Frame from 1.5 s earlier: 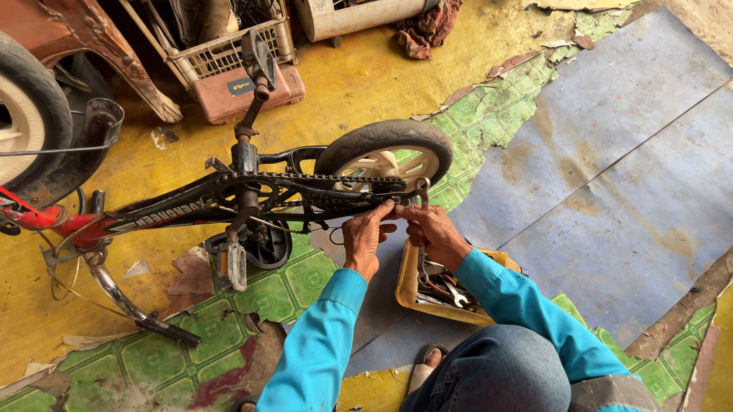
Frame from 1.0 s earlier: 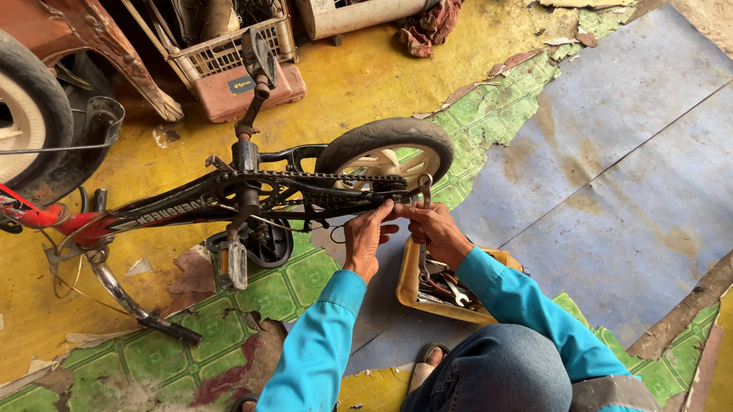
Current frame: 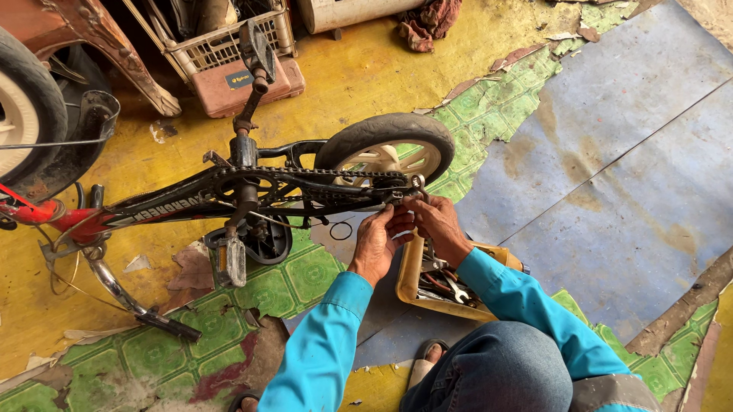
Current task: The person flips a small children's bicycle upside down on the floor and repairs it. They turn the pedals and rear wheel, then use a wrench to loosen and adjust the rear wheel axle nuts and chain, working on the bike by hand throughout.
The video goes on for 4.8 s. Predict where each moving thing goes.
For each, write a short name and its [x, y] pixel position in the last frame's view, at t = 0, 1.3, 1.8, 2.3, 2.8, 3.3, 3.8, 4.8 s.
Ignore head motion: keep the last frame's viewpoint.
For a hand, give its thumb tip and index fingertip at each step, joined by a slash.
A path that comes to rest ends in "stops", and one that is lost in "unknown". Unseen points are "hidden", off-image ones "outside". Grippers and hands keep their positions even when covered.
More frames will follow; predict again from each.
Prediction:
left hand: [391, 199]/[409, 202] [385, 198]/[393, 202] stops
right hand: [407, 198]/[404, 207] [396, 201]/[407, 212] stops

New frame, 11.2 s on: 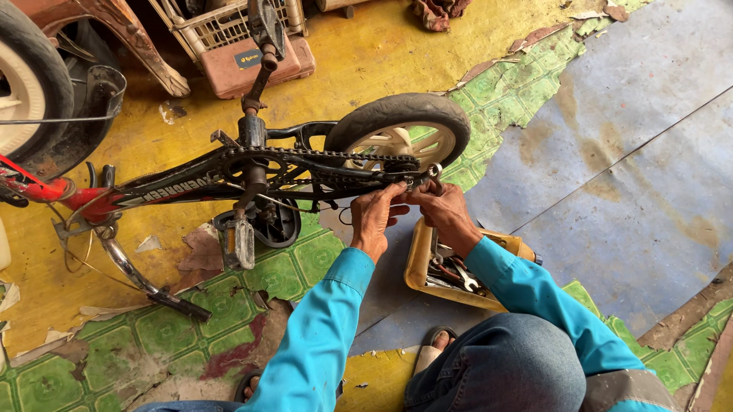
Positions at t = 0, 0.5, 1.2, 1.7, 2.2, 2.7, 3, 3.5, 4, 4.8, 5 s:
offset ring wrench: [435, 213] [437, 214] [435, 214] [435, 214] [437, 215] [436, 216] [436, 215] [435, 216] [436, 218] [438, 233] [439, 247]
right hand: [407, 195]/[421, 200] [411, 193]/[419, 202] [409, 195]/[418, 202] [410, 196]/[419, 201] [409, 195]/[420, 202] [407, 198]/[415, 204] [410, 194]/[416, 201] [416, 190]/[417, 201] [410, 194]/[420, 204] [411, 210]/[413, 221] [401, 241]/[401, 236]

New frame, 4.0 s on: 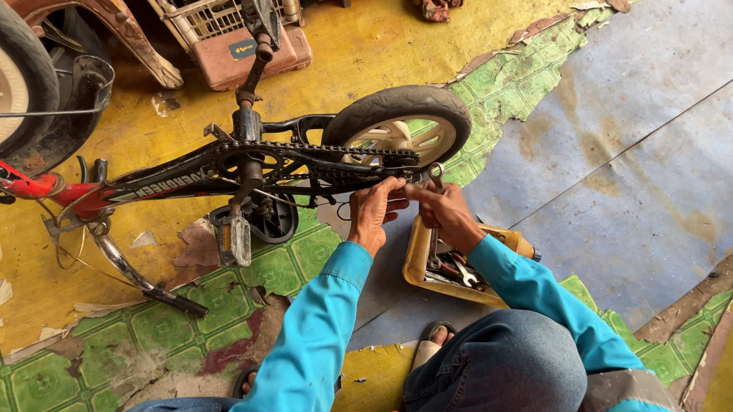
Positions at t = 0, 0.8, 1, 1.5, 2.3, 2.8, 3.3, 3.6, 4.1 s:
small black and red children's bicycle: [247, 162] [247, 162] [247, 162] [247, 162] [247, 162] [247, 162] [247, 162] [247, 162] [218, 182]
offset ring wrench: [435, 213] [437, 228] [438, 242] [441, 258] [414, 256] [452, 228] [486, 98] [438, 92] [421, 94]
yellow plastic tool tray: [464, 260] [464, 260] [464, 260] [480, 257] [500, 251] stops
small axle nut: [407, 187] [405, 187] [405, 192] [395, 227] [370, 251] [379, 251] [388, 250] stops
left hand: [398, 180]/[403, 185] [401, 185]/[403, 191] [402, 190]/[403, 198] [388, 230]/[386, 234] [386, 245]/[376, 241] [400, 223]/[391, 219] [362, 131]/[339, 99] [337, 103]/[317, 79] [249, 122]/[222, 113]
right hand: [409, 188]/[419, 199] [410, 205]/[412, 216] [400, 236]/[400, 231] [418, 269]/[411, 246] [389, 257]/[402, 264] [430, 226]/[429, 224] [448, 97]/[444, 95] [404, 101]/[395, 101] [393, 110]/[377, 114]

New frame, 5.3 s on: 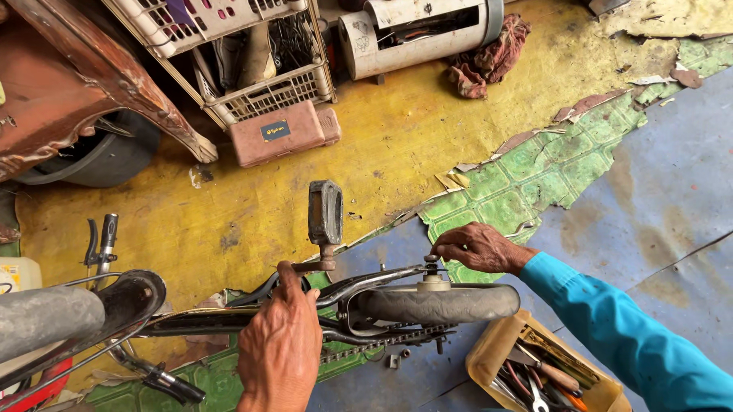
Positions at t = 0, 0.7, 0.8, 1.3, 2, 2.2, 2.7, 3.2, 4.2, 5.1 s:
small black and red children's bicycle: [281, 318] [264, 307] [266, 304] [280, 314] [282, 310] [282, 309] [288, 305] [286, 302] [263, 275] [249, 280]
offset ring wrench: [460, 252] [442, 256] [442, 252] [439, 252] [432, 228] [439, 225] [441, 231] [444, 235] [463, 204] hidden
left hand: [314, 294]/[280, 261] [292, 276]/[262, 248] [289, 275]/[259, 245] [309, 291]/[276, 256] [309, 288]/[279, 255] [310, 285]/[281, 251] [309, 285]/[283, 244] [309, 282]/[282, 241] [262, 231]/[257, 223] [402, 226]/[388, 232]
right hand: [439, 249]/[435, 254] [436, 243]/[433, 244] [428, 241]/[428, 241] [419, 241]/[429, 258] [420, 212]/[434, 239] [425, 235]/[450, 244] [422, 246]/[451, 248] [425, 243]/[447, 247] [431, 213]/[437, 208] [424, 231]/[406, 222]

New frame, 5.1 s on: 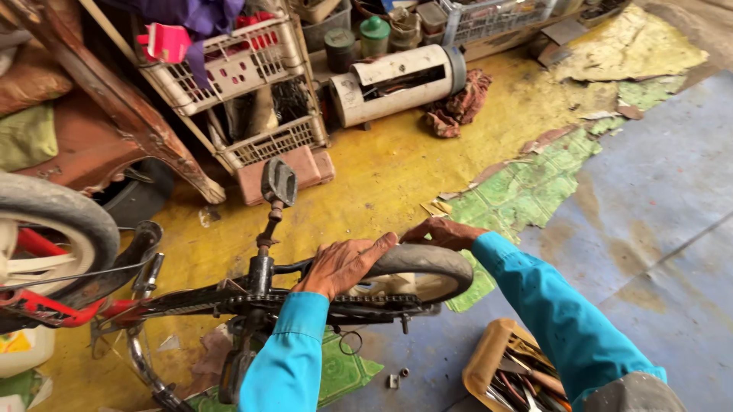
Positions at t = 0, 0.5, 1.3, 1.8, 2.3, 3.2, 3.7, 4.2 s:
small black and red children's bicycle: [259, 298] [258, 297] [260, 302] [258, 303] [255, 306] [253, 310] stops
offset ring wrench: hidden hidden [353, 226] [438, 223] [435, 252] [425, 269] [410, 242] [410, 253]
left hand: [389, 240]/[380, 252] [386, 232]/[379, 249] [369, 250]/[366, 262] [368, 267]/[368, 271] [381, 267]/[373, 257] [401, 260]/[395, 264] [398, 263]/[392, 261] [404, 268]/[393, 275]
right hand: [413, 251]/[397, 245] [387, 241]/[381, 247] [382, 246]/[376, 243] [418, 232]/[417, 242] [429, 243]/[429, 252] [412, 258]/[432, 288] [417, 238]/[411, 251] [406, 258]/[412, 264]

